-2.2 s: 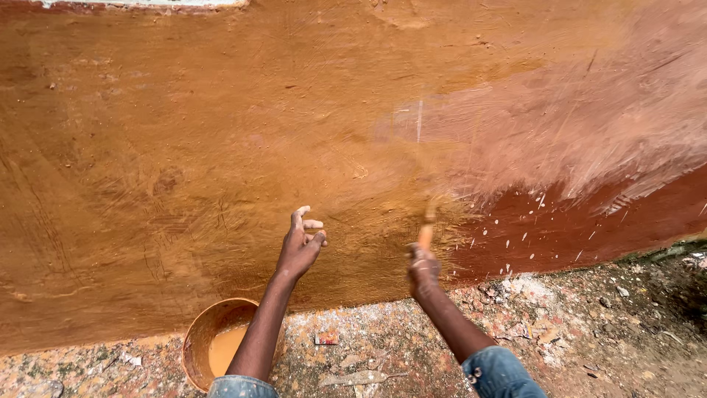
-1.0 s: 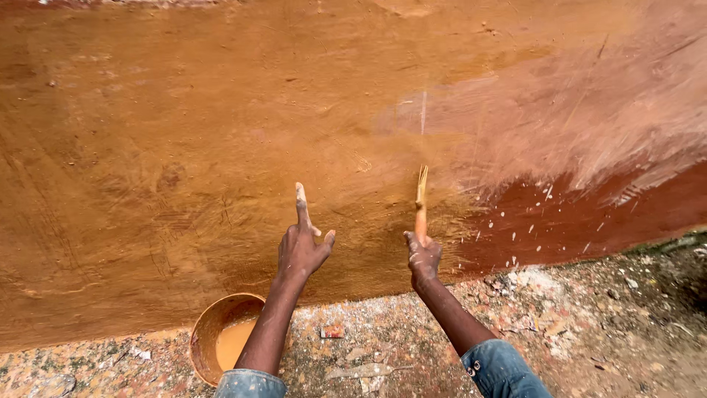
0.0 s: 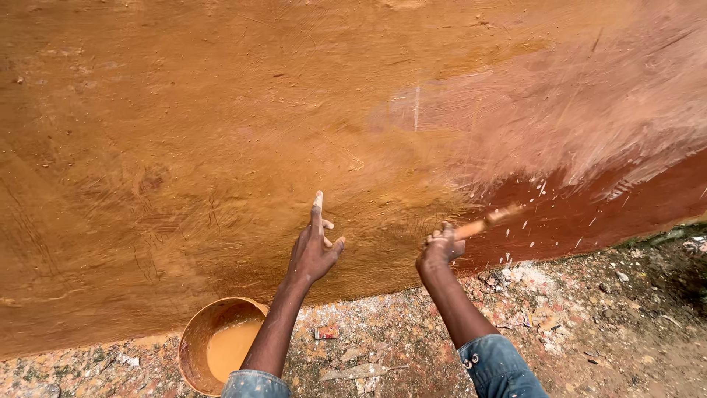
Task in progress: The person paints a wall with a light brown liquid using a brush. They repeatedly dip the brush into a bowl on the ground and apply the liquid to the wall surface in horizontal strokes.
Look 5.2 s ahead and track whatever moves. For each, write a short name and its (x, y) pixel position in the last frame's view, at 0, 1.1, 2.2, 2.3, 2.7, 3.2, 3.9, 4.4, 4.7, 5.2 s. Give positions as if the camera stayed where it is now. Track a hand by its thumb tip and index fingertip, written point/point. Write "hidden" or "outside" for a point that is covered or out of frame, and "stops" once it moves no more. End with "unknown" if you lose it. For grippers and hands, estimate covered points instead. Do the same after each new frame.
paintbrush with orange handle: (478, 226) (437, 206) (292, 273) (277, 288) (224, 326) (219, 355) (218, 361) (222, 287) (231, 264) (381, 246)
left hand: (339, 242)/(311, 200) (327, 236)/(300, 188) (225, 271)/(225, 276) (202, 280)/(197, 287) (166, 308)/(168, 325) (188, 318)/(181, 318) (160, 288)/(157, 289) (137, 258)/(136, 258) (148, 259)/(148, 261) (216, 248)/(215, 248)
right hand: (446, 225)/(443, 224) (428, 226)/(420, 226) (311, 273)/(320, 281) (299, 286)/(310, 293) (235, 324)/(261, 324) (228, 352)/(249, 352) (223, 350)/(237, 344) (240, 280)/(254, 283) (245, 273)/(256, 270) (399, 261)/(409, 263)

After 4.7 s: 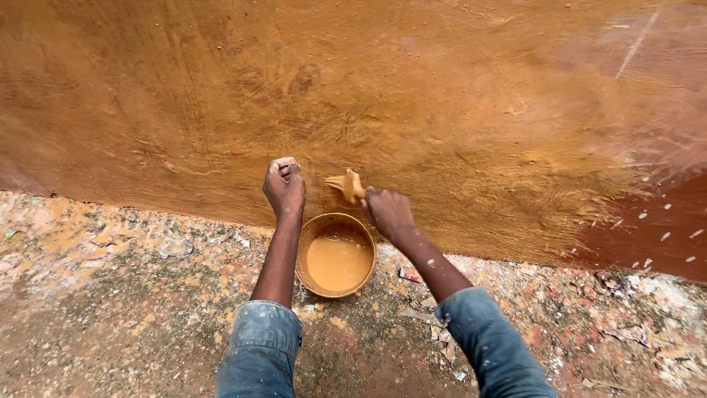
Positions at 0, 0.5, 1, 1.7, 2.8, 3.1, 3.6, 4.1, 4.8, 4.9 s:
paintbrush with orange handle: (353, 188) (504, 214) (581, 244) (376, 231) (445, 239) (388, 235) (559, 257) (420, 229) (370, 240) (345, 245)
left hand: (293, 163)/(293, 164) (348, 169)/(347, 169) (342, 151)/(381, 144) (353, 159)/(371, 152) (399, 189)/(398, 188) (397, 192)/(398, 191) (408, 199)/(408, 201) (394, 190)/(395, 191) (316, 173)/(321, 177) (305, 177)/(311, 179)
right hand: (365, 200)/(373, 201) (520, 236)/(530, 241) (575, 248)/(573, 262) (374, 240)/(378, 253) (444, 249)/(446, 257) (397, 244)/(402, 252) (550, 259)/(548, 277) (429, 234)/(424, 236) (382, 252)/(385, 247) (364, 260)/(366, 260)

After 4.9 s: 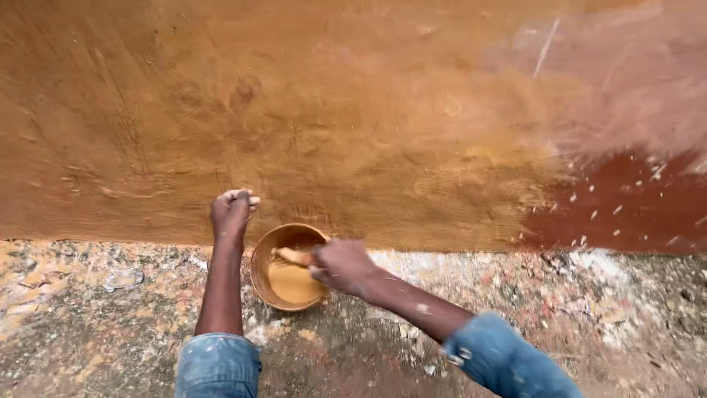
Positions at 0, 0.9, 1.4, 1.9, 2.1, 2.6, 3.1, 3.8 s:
paintbrush with orange handle: (297, 258) (310, 230) (482, 185) (498, 195) (403, 192) (361, 223) (599, 208) (393, 224)
left hand: (249, 194)/(256, 195) (255, 173)/(247, 171) (287, 166)/(287, 165) (302, 165)/(307, 166) (304, 158)/(308, 158) (353, 159)/(356, 160) (433, 177)/(434, 176) (407, 173)/(407, 167)
right hand: (317, 270)/(320, 270) (325, 237)/(324, 236) (495, 207)/(501, 195) (499, 206)/(495, 209) (401, 207)/(405, 211) (375, 233)/(374, 228) (593, 224)/(584, 229) (411, 230)/(408, 235)

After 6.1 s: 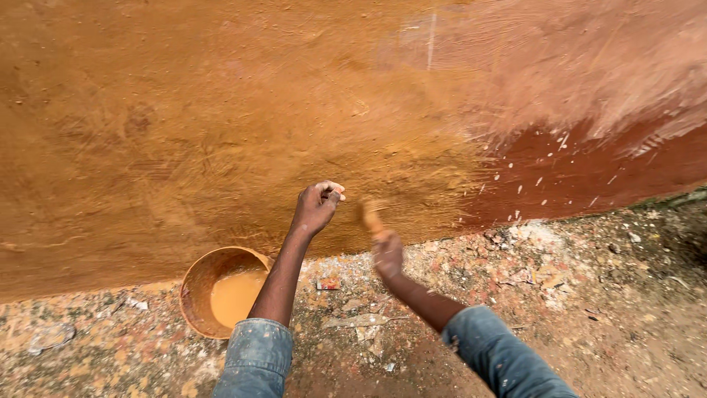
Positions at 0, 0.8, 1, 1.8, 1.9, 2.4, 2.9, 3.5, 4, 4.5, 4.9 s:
paintbrush with orange handle: (373, 221) (509, 220) (510, 218) (310, 213) (283, 218) (228, 295) (226, 300) (315, 190) (467, 170) (430, 194) (360, 215)
left hand: (338, 192)/(341, 191) (374, 197)/(378, 198) (377, 194)/(381, 195) (219, 191)/(229, 191) (190, 199)/(202, 200) (148, 233)/(164, 249) (154, 209)/(169, 221) (192, 165)/(202, 171) (248, 166)/(254, 173) (251, 176)/(257, 183) (245, 181)/(251, 187)
right hand: (381, 237)/(379, 242) (497, 234)/(502, 240) (507, 225)/(497, 234) (324, 230)/(323, 235) (305, 237)/(302, 236) (238, 312)/(261, 314) (232, 307)/(236, 305) (345, 200)/(343, 192) (488, 193)/(489, 187) (429, 214)/(428, 223) (349, 235)/(353, 240)

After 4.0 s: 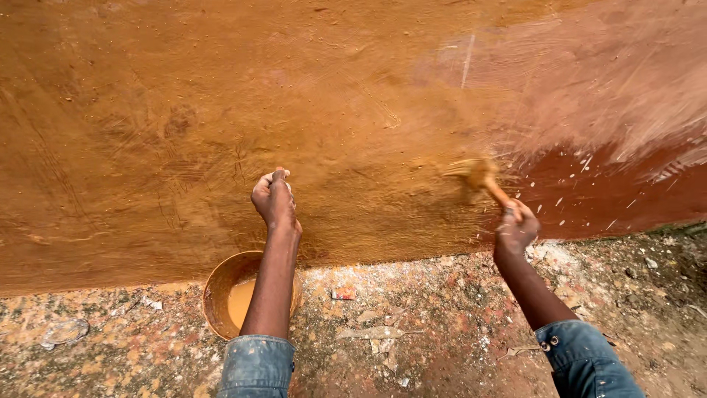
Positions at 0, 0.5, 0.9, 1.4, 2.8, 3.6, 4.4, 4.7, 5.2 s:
paintbrush with orange handle: (489, 185) (450, 206) (378, 223) (329, 243) (386, 221) (373, 238) (506, 231) (369, 225) (318, 247)
left hand: (280, 169)/(286, 176) (281, 179)/(287, 186) (275, 183)/(281, 190) (289, 181)/(294, 186) (373, 197)/(372, 200) (369, 191)/(369, 195) (356, 203)/(357, 204) (341, 190)/(343, 191) (264, 166)/(282, 177)
right hand: (510, 209)/(511, 203) (449, 226)/(447, 235) (366, 242)/(369, 248) (334, 261)/(347, 264) (389, 236)/(399, 247) (374, 247)/(382, 253) (487, 239)/(487, 244) (379, 244)/(371, 247) (329, 261)/(338, 263)

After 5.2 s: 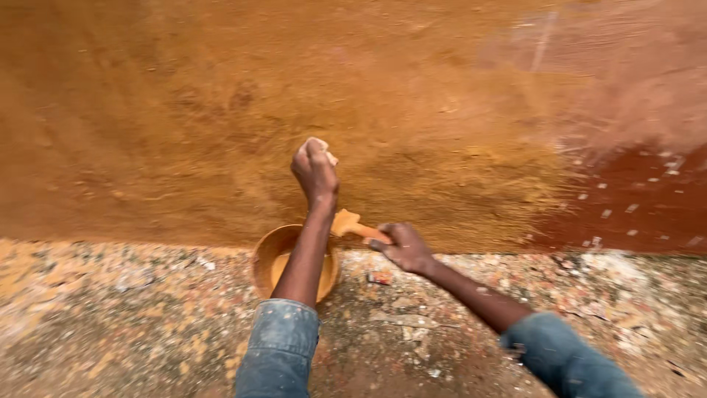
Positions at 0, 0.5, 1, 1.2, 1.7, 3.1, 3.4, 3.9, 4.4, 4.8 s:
paintbrush with orange handle: (357, 228) (299, 274) (304, 268) (304, 229) (385, 184) (425, 214) (525, 204) (486, 209) (400, 207) (479, 175)
left hand: (313, 143)/(329, 155) (282, 222)/(269, 226) (249, 194)/(259, 204) (238, 178)/(253, 185) (312, 177)/(317, 185) (385, 158)/(367, 157) (357, 156)/(343, 157) (356, 154)/(354, 156) (369, 150)/(367, 151) (383, 158)/(385, 163)
right hand: (366, 243)/(374, 246) (312, 278)/(320, 278) (321, 265)/(319, 263) (330, 232)/(319, 229) (407, 203)/(406, 193) (444, 222)/(443, 228) (555, 220)/(545, 231) (503, 229)/(503, 242) (412, 214)/(409, 222) (491, 197)/(484, 203)

